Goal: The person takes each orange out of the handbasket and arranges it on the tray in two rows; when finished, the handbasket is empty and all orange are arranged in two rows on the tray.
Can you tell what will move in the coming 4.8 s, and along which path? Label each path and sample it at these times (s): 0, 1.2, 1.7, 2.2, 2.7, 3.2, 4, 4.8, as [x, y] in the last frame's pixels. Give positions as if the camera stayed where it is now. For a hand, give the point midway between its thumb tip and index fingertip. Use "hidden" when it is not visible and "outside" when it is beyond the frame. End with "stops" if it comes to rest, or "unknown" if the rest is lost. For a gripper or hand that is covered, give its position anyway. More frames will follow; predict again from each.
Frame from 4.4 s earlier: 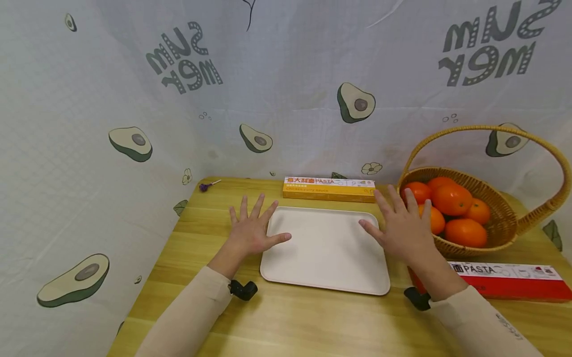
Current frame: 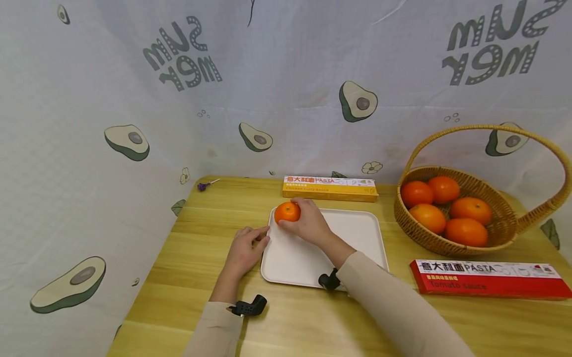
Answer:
right hand: [295, 213] [288, 206] [302, 197] [389, 195] [437, 200] [437, 203] [438, 206] [440, 209]

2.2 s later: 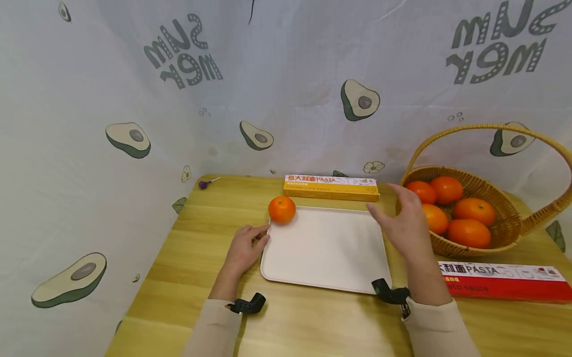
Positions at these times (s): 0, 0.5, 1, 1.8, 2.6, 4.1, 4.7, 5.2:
orange: [433, 219] [433, 219] [430, 216] [429, 215] [428, 215] [326, 214] stops
right hand: [390, 195] [440, 200] [440, 204] [440, 207] [442, 210] [342, 210] stops

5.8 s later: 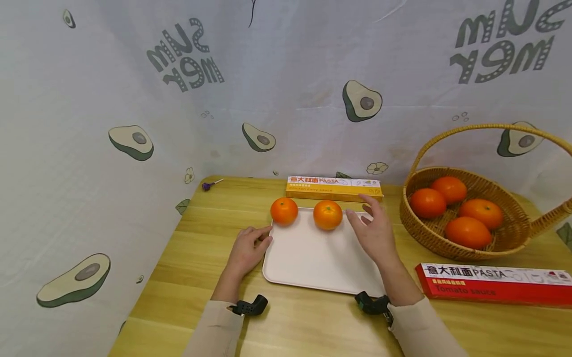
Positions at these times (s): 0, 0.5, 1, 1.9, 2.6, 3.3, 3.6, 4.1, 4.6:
orange: [468, 233] [468, 233] [468, 233] [464, 230] [462, 230] [460, 220] [449, 214] [393, 217] [368, 216]
right hand: [366, 203] [422, 202] [467, 219] [471, 230] [471, 231] [468, 218] [459, 211] [406, 214] [382, 212]

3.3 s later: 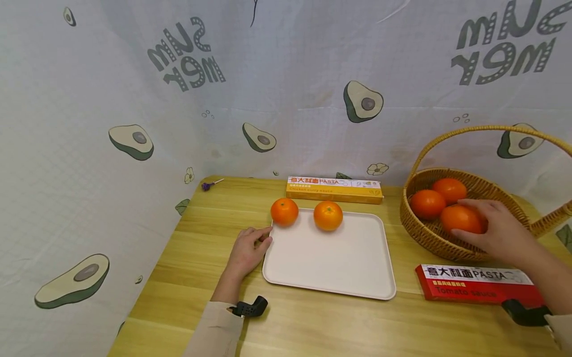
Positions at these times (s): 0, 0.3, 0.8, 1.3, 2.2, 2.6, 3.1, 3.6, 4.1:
orange: [462, 221] [451, 215] [395, 218] [370, 217] [372, 221] stops
right hand: [469, 220] [460, 212] [407, 215] [382, 213] [386, 220] [387, 220] [386, 220] [393, 212] [435, 207]

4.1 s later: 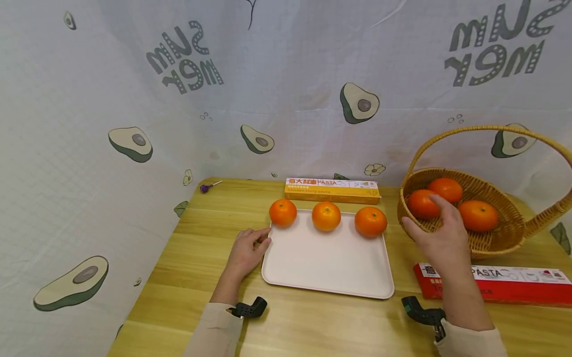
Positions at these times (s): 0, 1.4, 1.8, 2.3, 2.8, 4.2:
orange: [477, 216] [472, 213] [471, 214] [472, 214] [472, 214] [357, 229]
right hand: [431, 206] [486, 212] [490, 213] [490, 214] [490, 214] [366, 233]

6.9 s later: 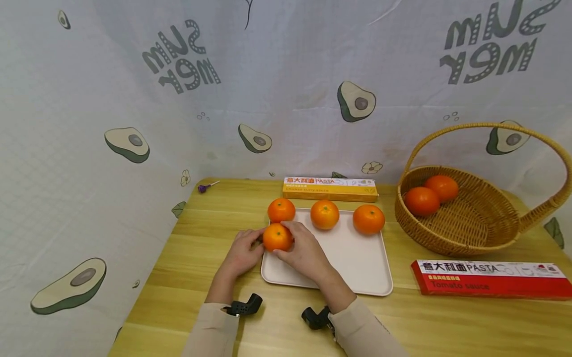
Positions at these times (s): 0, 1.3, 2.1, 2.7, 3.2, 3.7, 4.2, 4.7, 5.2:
orange: [277, 238] [276, 240] [278, 252] [274, 263] stops
right hand: [287, 239] [285, 241] [287, 254] [282, 266] [283, 264] [326, 229] [404, 204] [427, 194] [428, 197]

